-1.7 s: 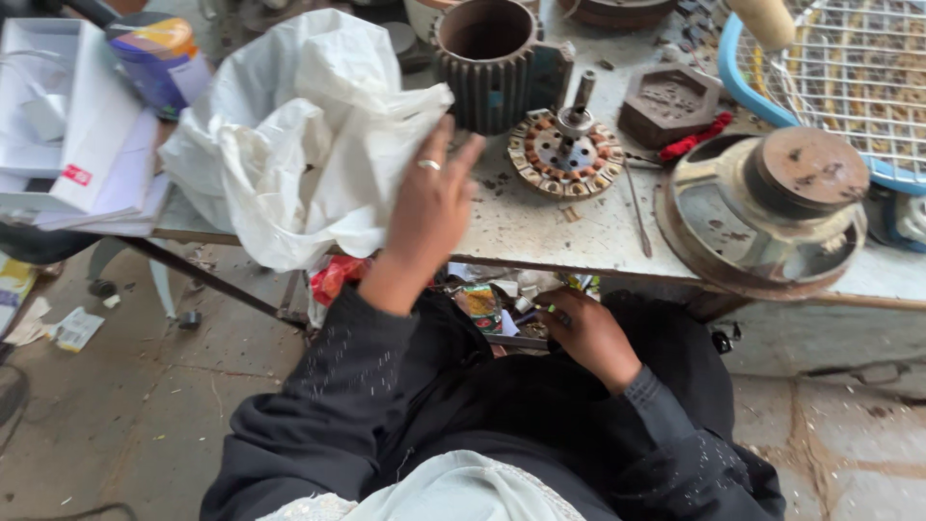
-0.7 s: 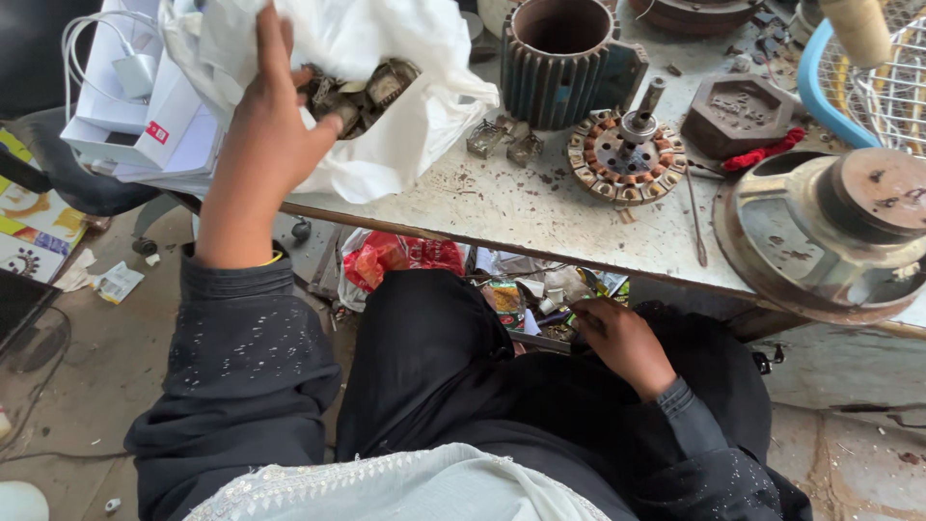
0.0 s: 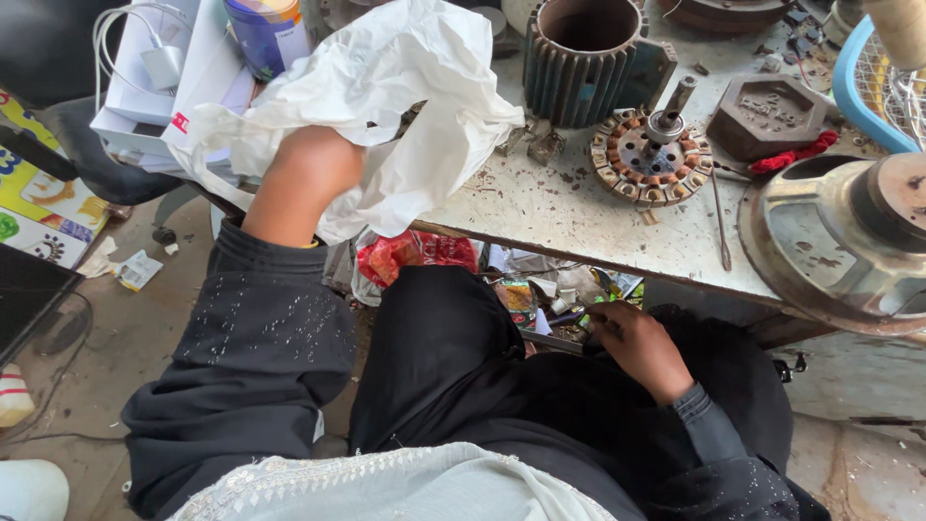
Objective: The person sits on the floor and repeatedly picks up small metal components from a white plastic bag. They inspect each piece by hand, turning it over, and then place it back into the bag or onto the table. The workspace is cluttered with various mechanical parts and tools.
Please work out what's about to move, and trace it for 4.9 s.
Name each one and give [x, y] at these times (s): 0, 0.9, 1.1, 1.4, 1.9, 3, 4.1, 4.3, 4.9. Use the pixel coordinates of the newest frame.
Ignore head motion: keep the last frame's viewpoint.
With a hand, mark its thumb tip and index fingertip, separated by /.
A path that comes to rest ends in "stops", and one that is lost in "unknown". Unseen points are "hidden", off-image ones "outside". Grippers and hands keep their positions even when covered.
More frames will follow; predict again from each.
white plastic bag of metal parts: [369, 123] [379, 112] [372, 105] [363, 116] [348, 98] [379, 128] [383, 130] [381, 129] [404, 135]
left hand: [360, 151]/[355, 145] [331, 122]/[287, 56] [333, 125]/[252, 42] [288, 137]/[262, 52] [259, 170]/[272, 122] [327, 201]/[274, 117] [316, 196]/[271, 124] [317, 198]/[275, 124] [320, 200]/[280, 124]
right hand: [592, 328]/[592, 311] [553, 338]/[545, 318] [495, 275]/[482, 249] [400, 128]/[393, 116] [357, 121]/[347, 103] [435, 118]/[421, 86] [440, 132]/[418, 107] [409, 162]/[388, 139] [482, 128]/[481, 114]

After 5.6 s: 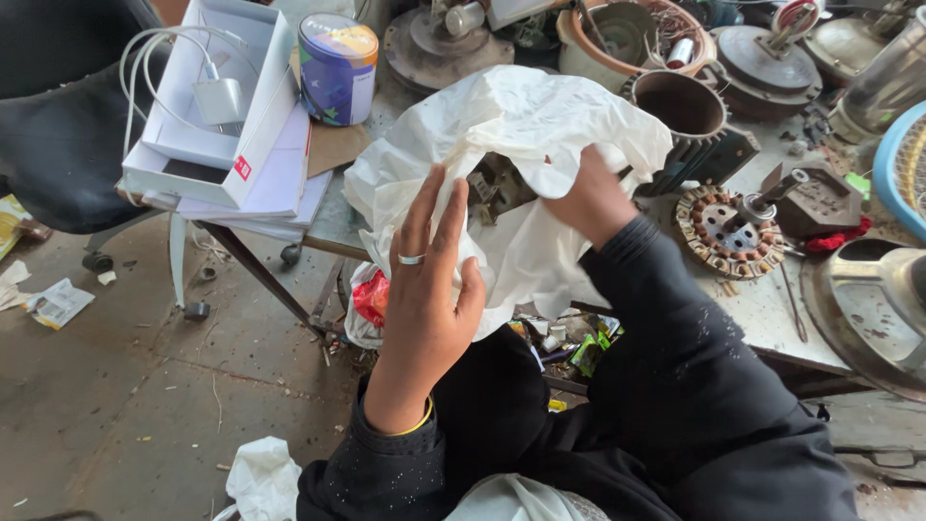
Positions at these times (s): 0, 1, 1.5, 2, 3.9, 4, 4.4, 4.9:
white plastic bag of metal parts: [503, 188] [514, 181] [509, 186] [515, 181] [704, 237] stops
round metal rotary switch with shaft: hidden hidden hidden hidden outside outside [706, 449] [644, 442]
right hand: [529, 178]/[515, 150] [551, 176]/[533, 157] [577, 166]/[584, 167] [582, 173]/[586, 167] outside outside [724, 454]/[722, 428] [707, 440]/[716, 424]

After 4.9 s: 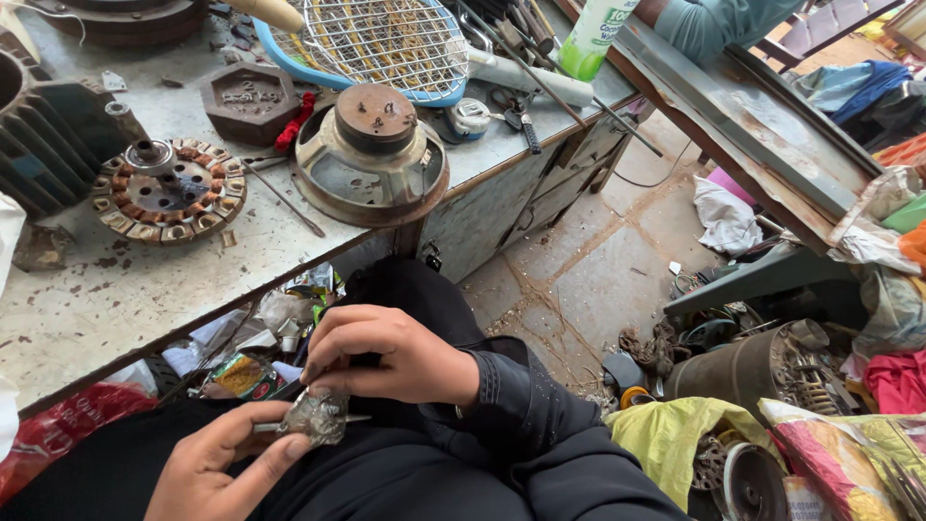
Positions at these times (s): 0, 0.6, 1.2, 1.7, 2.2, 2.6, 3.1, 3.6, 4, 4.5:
round metal rotary switch with shaft: [315, 417] [277, 388] [296, 391] [392, 221] [425, 127] [429, 128] [346, 307] [310, 357] [325, 334] [140, 341]
left hand: [296, 443]/[298, 415] [248, 408]/[250, 370] [273, 403]/[267, 374] [265, 385]/[263, 366] [271, 387]/[271, 367] [272, 389]/[274, 369] [283, 388]/[262, 347] [278, 376]/[268, 358] [202, 377]/[188, 360] outside
right hand: [321, 389]/[312, 373] [290, 419]/[253, 371] [317, 404]/[280, 372] [393, 222]/[387, 198] [436, 128]/[439, 122] [437, 131]/[438, 122] [368, 287]/[345, 269] [330, 364]/[299, 329] [347, 348]/[311, 313] [162, 348]/[125, 328]

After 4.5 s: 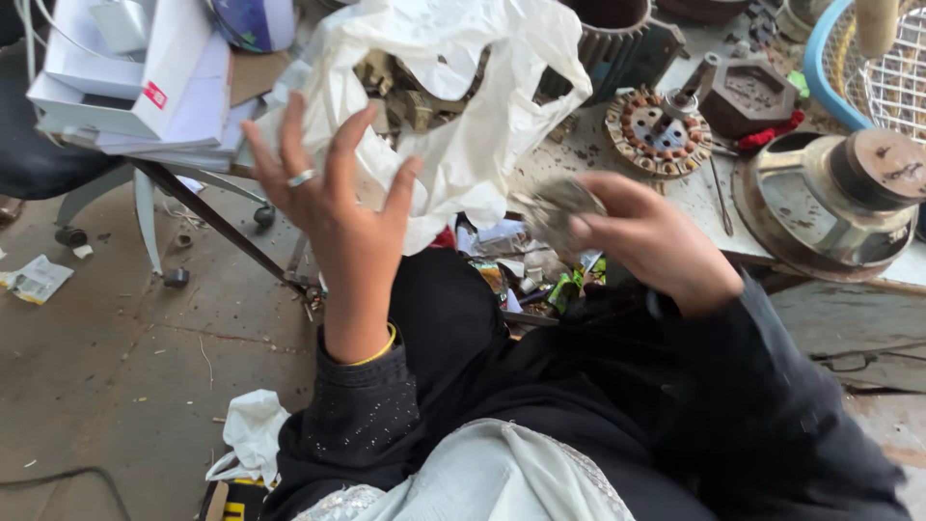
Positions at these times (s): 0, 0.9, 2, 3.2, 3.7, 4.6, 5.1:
white plastic bag of metal parts: [427, 109] [414, 98] [416, 93] [414, 100] [423, 110] [404, 106] [419, 119]
small rectangular metal switch component: hidden hidden hidden hidden hidden [531, 59] [591, 266]
left hand: [418, 158]/[371, 115] [377, 157]/[366, 89] [385, 169]/[356, 83] [390, 170]/[363, 84] [388, 171]/[360, 93] [404, 165]/[374, 98] [579, 285]/[578, 212]
right hand: [575, 227]/[553, 196] [467, 99]/[472, 78] [467, 136]/[464, 107] [454, 127]/[434, 83] [489, 81]/[498, 68] [524, 77]/[526, 56] [603, 265]/[615, 229]

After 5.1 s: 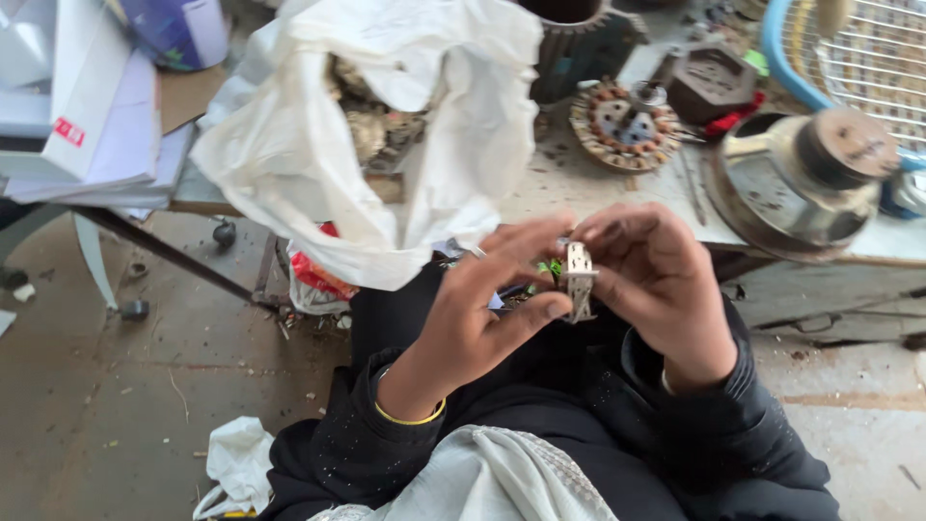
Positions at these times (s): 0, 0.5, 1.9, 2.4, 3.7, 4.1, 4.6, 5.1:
small rectangular metal switch component: [579, 279] [624, 321] [630, 366] [639, 365] [630, 359] [634, 357] [632, 360] [621, 345]
left hand: [568, 304]/[561, 226] [616, 337]/[639, 287] [622, 372]/[636, 327] [638, 391]/[648, 336] [634, 388]/[651, 346] [639, 388]/[646, 343] [635, 390]/[631, 345] [624, 376]/[626, 336]
right hand: [590, 273]/[601, 235] [638, 353]/[643, 321] [648, 359]/[661, 354] [649, 374]/[654, 368] [637, 372]/[640, 368] [633, 372]/[650, 367] [642, 370]/[658, 365] [634, 358]/[637, 356]

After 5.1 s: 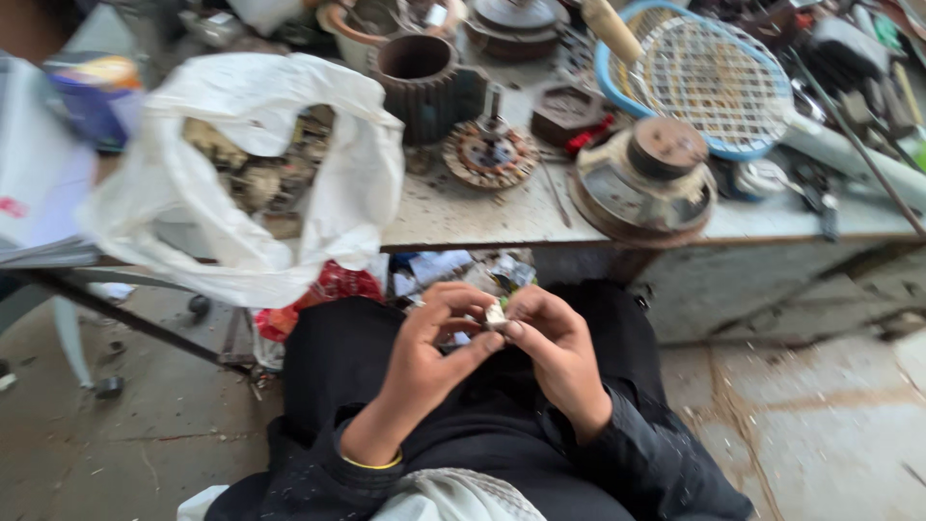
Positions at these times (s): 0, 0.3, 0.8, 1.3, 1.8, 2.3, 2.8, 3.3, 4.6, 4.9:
white plastic bag of metal parts: [253, 174] [253, 174] [253, 174] [253, 174] [253, 174] [253, 174] [253, 174] [253, 174] [258, 174] [272, 177]
small rectangular metal switch component: [493, 317] [485, 318] [495, 316] [489, 318] [461, 304] [448, 282] [445, 281] [437, 198] [354, 199] hidden
left hand: [498, 342]/[490, 307] [488, 337]/[481, 298] [493, 338]/[485, 298] [495, 337]/[481, 303] [471, 317]/[457, 287] [423, 286]/[435, 250] [422, 276]/[426, 232] [301, 238]/[271, 223] [257, 258]/[236, 211] [251, 261]/[228, 212]
right hand: [510, 328]/[513, 325] [505, 329]/[505, 325] [508, 330]/[509, 324] [506, 333]/[511, 329] [534, 310]/[539, 306] [672, 110]/[674, 104] [447, 310]/[411, 244] [406, 232]/[390, 179] [417, 164]/[401, 141] [358, 205]/[339, 173]

